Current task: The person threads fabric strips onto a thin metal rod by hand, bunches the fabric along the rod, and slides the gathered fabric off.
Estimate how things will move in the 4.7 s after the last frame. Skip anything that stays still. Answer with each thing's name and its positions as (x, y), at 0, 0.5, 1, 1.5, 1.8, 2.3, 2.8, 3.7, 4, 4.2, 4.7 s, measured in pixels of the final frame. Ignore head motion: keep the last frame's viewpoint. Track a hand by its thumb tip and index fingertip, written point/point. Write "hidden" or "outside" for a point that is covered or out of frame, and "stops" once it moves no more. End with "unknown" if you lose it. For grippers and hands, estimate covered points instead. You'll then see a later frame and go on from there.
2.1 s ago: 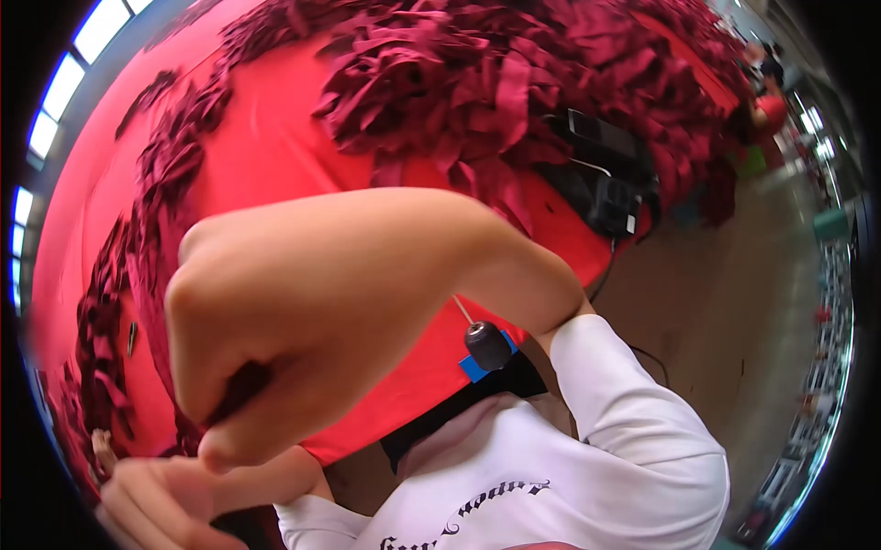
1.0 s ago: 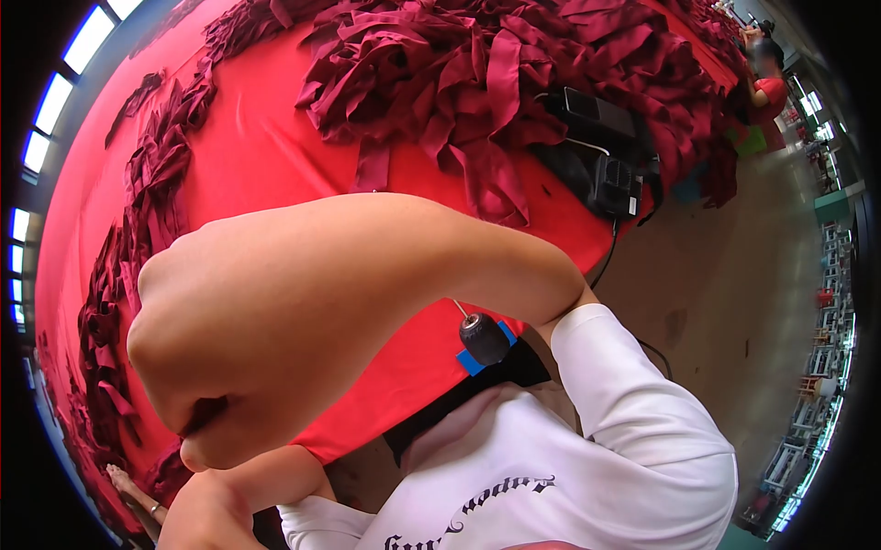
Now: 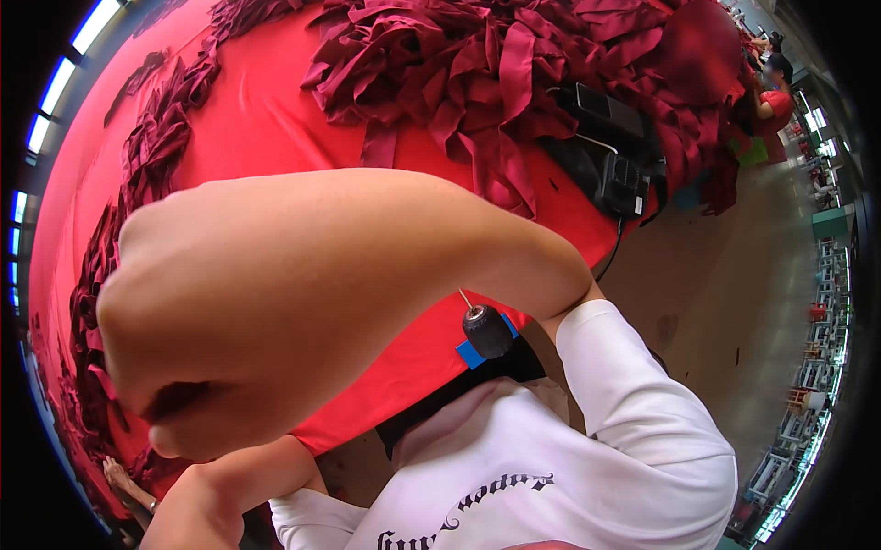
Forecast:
maroon fabric strip: (176, 399) (175, 203) (155, 219) (59, 237) (64, 251) (64, 246) (46, 184) (67, 260) (70, 271) (56, 230) hidden

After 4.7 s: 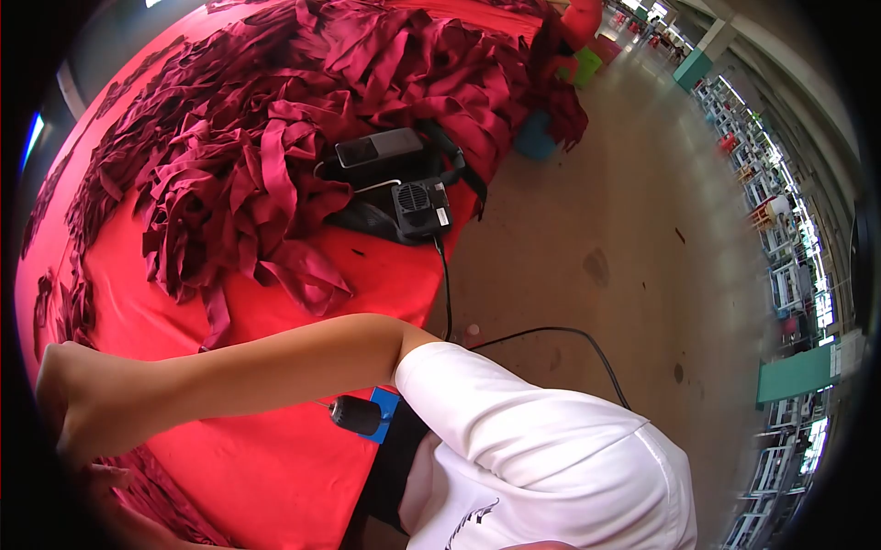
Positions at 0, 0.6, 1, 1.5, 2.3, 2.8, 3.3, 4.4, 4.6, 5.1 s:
maroon fabric strip: hidden hidden hidden hidden hidden hidden hidden (155, 379) (233, 398) (224, 402)
right hand: (91, 460)/(102, 464) (85, 455)/(91, 439) (87, 440)/(98, 437) (81, 435)/(94, 442) (85, 440)/(100, 452) (84, 439)/(94, 433) (62, 406)/(58, 393) (177, 367)/(170, 352) (209, 325)/(200, 317) (189, 315)/(181, 317)

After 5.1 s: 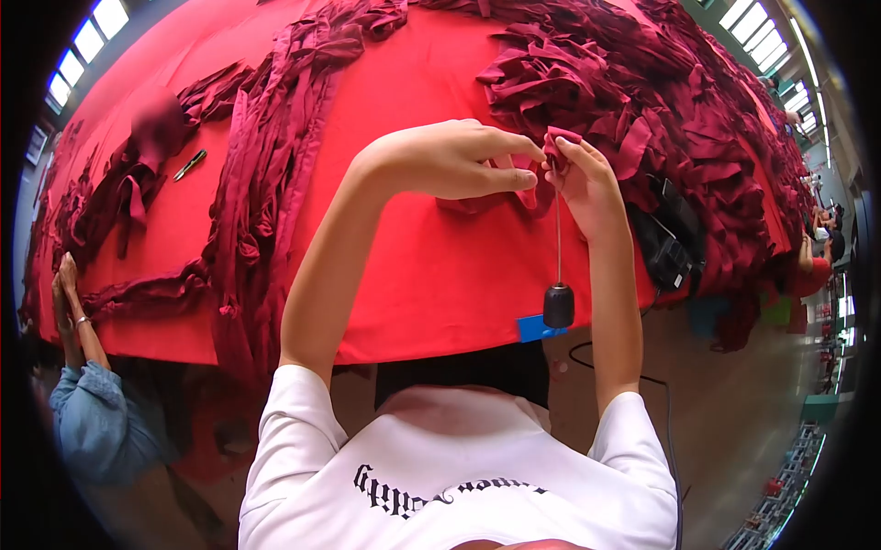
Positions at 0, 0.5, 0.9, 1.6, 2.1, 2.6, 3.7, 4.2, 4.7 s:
maroon fabric strip: (523, 197) (515, 204) (515, 207) (523, 209) (525, 210) (533, 199) (545, 180) stops
left hand: (532, 179)/(540, 162) (558, 155)/(534, 187) (555, 159)/(537, 185) (558, 178)/(532, 192) (555, 176)/(536, 193) (559, 170)/(539, 195) (555, 224)/(522, 249) (558, 223)/(529, 246) (557, 223)/(531, 245)
right hand: (566, 140)/(554, 132) (561, 159)/(543, 148) (566, 159)/(550, 149) (565, 167)/(561, 178) (562, 184)/(573, 190) (563, 203)/(568, 205) (562, 231)/(572, 263) (557, 503)/(572, 538) (470, 439)/(437, 438)

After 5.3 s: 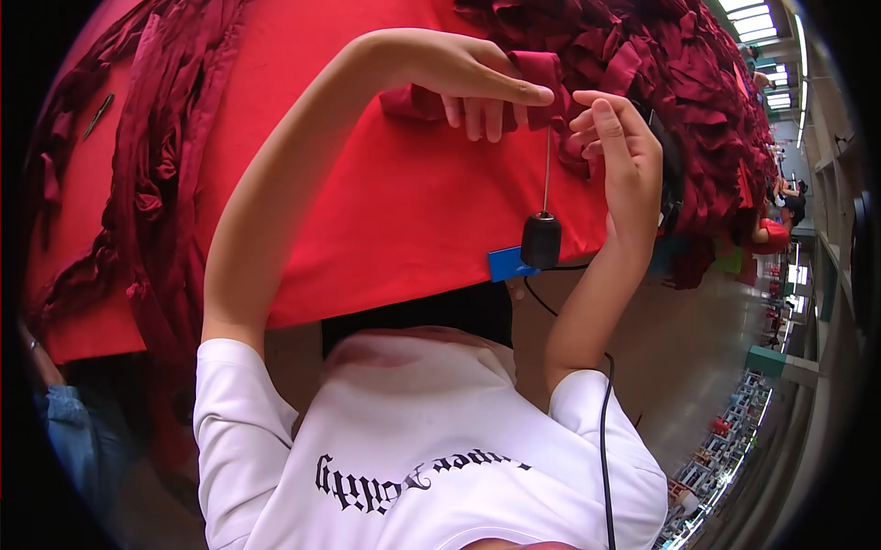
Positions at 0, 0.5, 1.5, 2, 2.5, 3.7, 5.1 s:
maroon fabric strip: (534, 71) (538, 77) (535, 87) (537, 73) (525, 78) (534, 84) (536, 102)
left hand: (557, 102)/(507, 121) (555, 110)/(512, 138) (536, 167)/(504, 185) (564, 102)/(513, 134) (558, 192)/(515, 236) (534, 181)/(523, 226) (529, 209)/(506, 251)
right hand: (603, 98)/(578, 96) (572, 100)/(560, 124) (556, 161)/(572, 189) (558, 118)/(555, 145) (569, 160)/(562, 186) (552, 182)/(557, 209) (518, 392)/(510, 372)

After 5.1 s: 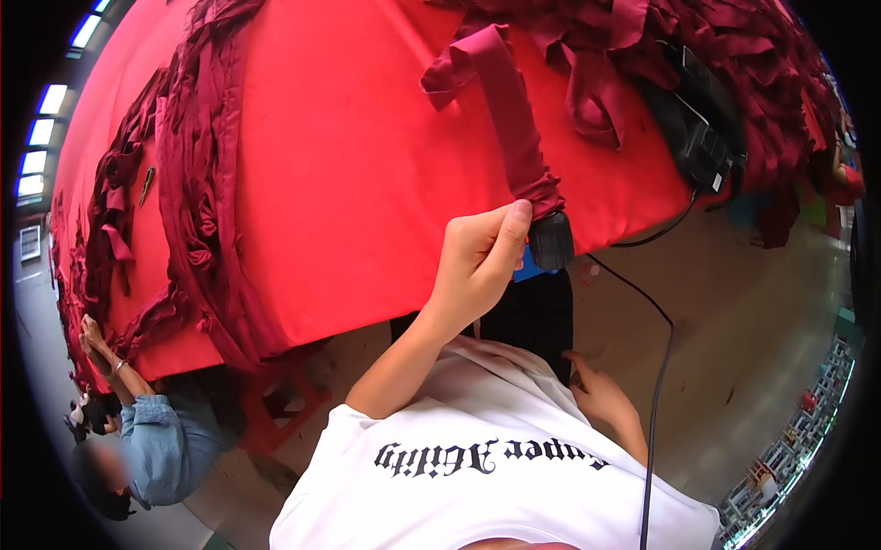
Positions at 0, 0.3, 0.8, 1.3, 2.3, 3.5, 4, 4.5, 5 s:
maroon fabric strip: (501, 82) (500, 79) (502, 78) (503, 76) (502, 98) (511, 95) (510, 98) (500, 88) (499, 85)
left hand: (522, 207)/(509, 254) (521, 211)/(513, 260) (524, 215)/(511, 262) (525, 217)/(509, 261) (509, 214)/(510, 267) (490, 176)/(500, 168) (516, 89)/(500, 127) (526, 145)/(495, 197) (517, 112)/(488, 175)
right hand: (572, 386)/(566, 363) (540, 350)/(542, 340) (538, 356)/(546, 351) (542, 360)/(549, 357) (537, 371)/(539, 372) (660, 307)/(663, 311) (581, 136)/(577, 141) (550, 95)/(543, 138) (538, 142)/(554, 168)

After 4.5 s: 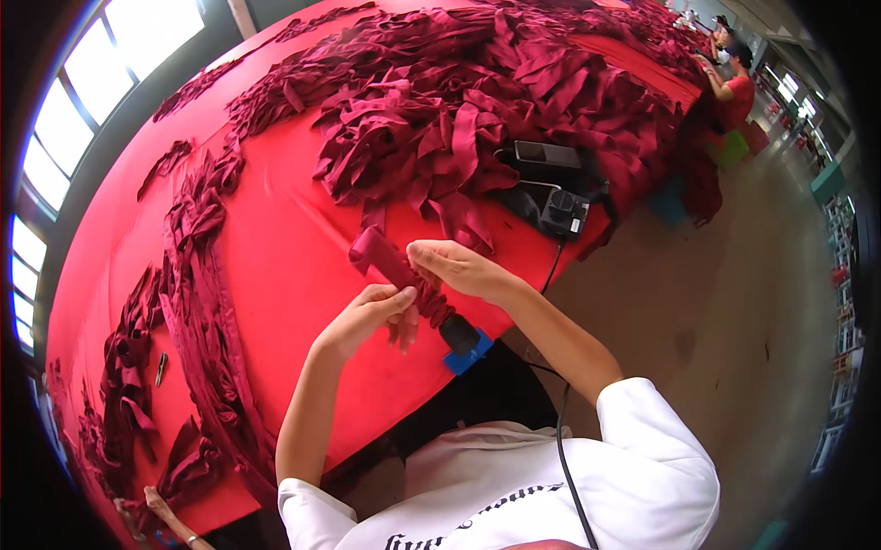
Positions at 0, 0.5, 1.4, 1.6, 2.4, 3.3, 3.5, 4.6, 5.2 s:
maroon fabric strip: (385, 257) (385, 256) (386, 251) (387, 254) (383, 241) (373, 237) (368, 239) (373, 243) (392, 246)
left hand: (411, 283)/(408, 321) (398, 267)/(400, 310) (404, 273)/(409, 299) (387, 258)/(400, 289) (385, 255)/(390, 282) (387, 256)/(393, 289) (380, 263)/(379, 300) (389, 260)/(399, 271) (374, 213)/(383, 213)
right hand: (411, 249)/(422, 275) (416, 279)/(436, 289) (412, 270)/(427, 276) (411, 273)/(425, 278) (411, 286)/(436, 293) (412, 290)/(440, 295) (399, 264)/(413, 263) (412, 288)/(425, 291) (417, 306)/(418, 270)

